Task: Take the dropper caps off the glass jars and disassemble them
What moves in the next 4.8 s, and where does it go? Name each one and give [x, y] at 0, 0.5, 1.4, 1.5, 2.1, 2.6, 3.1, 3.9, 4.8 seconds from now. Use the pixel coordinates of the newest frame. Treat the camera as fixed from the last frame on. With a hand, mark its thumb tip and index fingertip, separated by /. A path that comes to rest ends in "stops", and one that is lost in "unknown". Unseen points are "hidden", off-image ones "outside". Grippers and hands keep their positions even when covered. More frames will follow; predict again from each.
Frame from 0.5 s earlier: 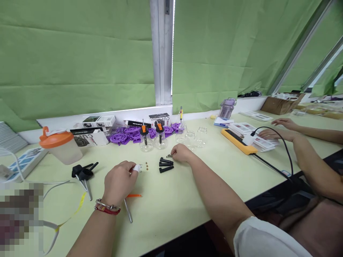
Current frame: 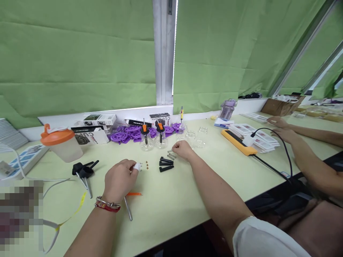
black pump cap with metal spout: [128, 208] [129, 208] [123, 185] [123, 186] [129, 186] [124, 195] [108, 176] [138, 154] [61, 171]
orange lever: [135, 194] [135, 194] [134, 196] [132, 203] [121, 194] [117, 193] [101, 183] [110, 177] [97, 179]
metal pivot pin: hidden hidden hidden hidden hidden [138, 173] [132, 178] [132, 173] [132, 173]
left hand: [136, 165]/[136, 169] [135, 166]/[136, 170] [126, 187]/[122, 188] [126, 189]/[124, 187] [126, 192]/[129, 177] [122, 195]/[128, 176] [112, 179]/[109, 171] [106, 179]/[110, 179] [77, 181]/[75, 175]
right hand: [173, 151]/[172, 151] [174, 159]/[174, 157] [137, 174]/[134, 171] [132, 181]/[131, 184] [135, 187]/[142, 193] [137, 162]/[138, 167] [133, 176]/[126, 178] [144, 156]/[143, 159] [135, 166]/[134, 170]

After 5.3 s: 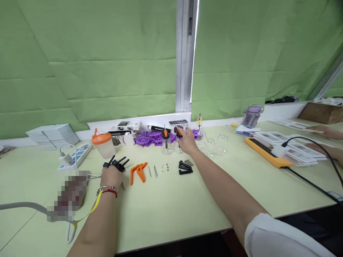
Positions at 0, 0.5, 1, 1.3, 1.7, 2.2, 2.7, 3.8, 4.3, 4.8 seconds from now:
clear glass jar: [178, 146] [179, 146] [167, 199] [158, 209] [148, 210] [144, 204] [143, 203] [142, 195] [144, 194] [161, 181]
black pump cap with metal spout: [178, 132] [179, 131] [154, 169] [151, 175] [145, 177] [142, 174] [142, 174] [136, 171] [137, 170] [143, 168]
orange lever: [180, 132] [181, 131] [151, 164] [153, 168] [156, 174] [153, 173] [155, 174] [148, 167] [148, 166] [150, 159]
black plastic dip tube: hidden hidden hidden [155, 200] [147, 203] [144, 200] [143, 199] [143, 193] [143, 191] [158, 178]
left hand: [118, 173]/[118, 172] [134, 162]/[136, 152] [150, 166]/[152, 151] [153, 171]/[152, 157] [149, 172]/[154, 162] [146, 170]/[153, 161] [146, 170]/[154, 162] [139, 166]/[145, 160] [139, 165]/[146, 160] [144, 160]/[145, 157]
right hand: [178, 140]/[179, 129] [179, 136]/[180, 131] [151, 174]/[153, 163] [148, 182]/[148, 173] [165, 155]/[170, 165] [165, 159]/[167, 165] [165, 159]/[167, 167] [168, 167]/[170, 167] [189, 172]/[186, 174] [172, 165]/[164, 176]

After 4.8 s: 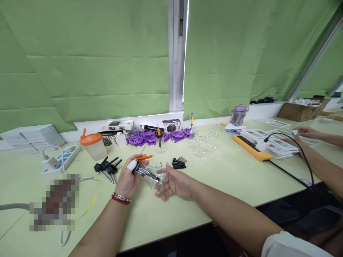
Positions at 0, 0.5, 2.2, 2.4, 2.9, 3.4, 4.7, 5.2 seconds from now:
clear glass jar: [155, 178] [154, 171] [206, 153] [215, 148] [202, 149] stops
black pump cap with metal spout: [137, 167] [137, 168] hidden [137, 167] [139, 169] [145, 172] [151, 172] [149, 172]
orange lever: [144, 158] [141, 154] hidden [139, 153] [142, 154] [151, 159] [152, 184] [152, 186]
black plastic dip tube: [153, 176] [154, 170] hidden [155, 164] [156, 166] [163, 178] [163, 171] [160, 172]
right hand: [166, 163]/[158, 174] [156, 183]/[156, 160] [200, 160]/[209, 149] [211, 159]/[223, 154] [198, 156]/[208, 146] [160, 165]/[159, 159] [165, 173]/[163, 174] [163, 172]/[162, 167]

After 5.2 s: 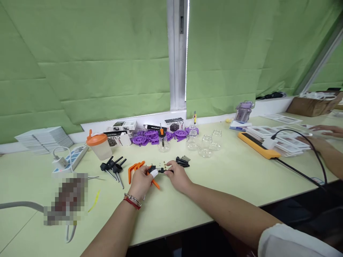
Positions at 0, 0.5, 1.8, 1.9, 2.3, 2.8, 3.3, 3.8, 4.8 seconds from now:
black pump cap with metal spout: [153, 171] hidden [151, 172] [151, 172] [151, 172] [150, 171] [148, 169] [152, 177] [144, 179]
orange lever: [156, 184] hidden [156, 185] [156, 185] [156, 185] [156, 185] [151, 183] [152, 194] [141, 186]
black plastic dip tube: [163, 171] [163, 170] [161, 171] [161, 171] [161, 171] [161, 170] [162, 170] [173, 172] [177, 172]
right hand: [166, 171]/[165, 166] [163, 172]/[161, 169] [163, 173]/[161, 170] [163, 173]/[161, 170] [163, 173]/[161, 170] [163, 173]/[161, 170] [163, 172]/[162, 170] [173, 172]/[174, 172] [177, 173]/[179, 173]

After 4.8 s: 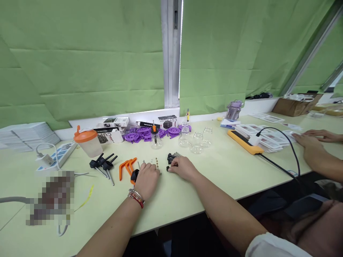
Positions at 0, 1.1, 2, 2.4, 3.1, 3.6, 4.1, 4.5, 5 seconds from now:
black pump cap with metal spout: [135, 176] hidden [133, 203] [133, 202] [140, 172] [138, 174] [136, 175] [136, 174] [140, 168]
orange lever: [132, 183] [144, 188] [144, 188] [144, 187] [142, 186] [141, 186] [139, 185] [136, 192] [135, 188]
left hand: [154, 174]/[158, 178] [141, 172]/[149, 170] [141, 172]/[149, 170] [142, 171]/[149, 170] [138, 166]/[142, 164] [135, 163]/[137, 163] [133, 166]/[131, 170] [136, 178]/[134, 177] [138, 172]/[140, 165]
right hand: [168, 170]/[170, 169] [159, 174]/[155, 174] [172, 151]/[171, 148] [172, 151]/[172, 148] [174, 149]/[170, 147] [174, 150]/[170, 151] [171, 149]/[168, 150] [145, 173]/[146, 177] [145, 172]/[149, 173]

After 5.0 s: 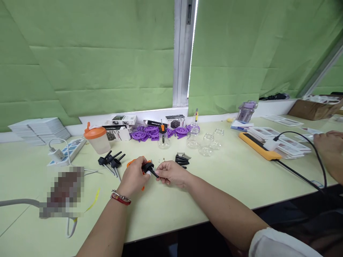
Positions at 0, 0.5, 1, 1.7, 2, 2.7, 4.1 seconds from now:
black pump cap with metal spout: [148, 168] [154, 180] [132, 157] [149, 158] [162, 148] [154, 154] hidden
orange lever: [143, 188] [148, 178] [130, 172] [142, 170] [129, 169] hidden [126, 170]
metal pivot pin: hidden [159, 173] [149, 166] [152, 166] stops
left hand: [147, 172]/[148, 164] [150, 184]/[158, 178] [133, 161]/[131, 156] [149, 167]/[145, 164] [125, 162]/[125, 161] [146, 165]/[150, 159] unknown
right hand: [154, 172]/[158, 174] [155, 170]/[160, 175] [153, 167]/[149, 169] [154, 157]/[156, 164] [165, 150]/[166, 154] [159, 154]/[160, 161] [163, 135]/[160, 128]

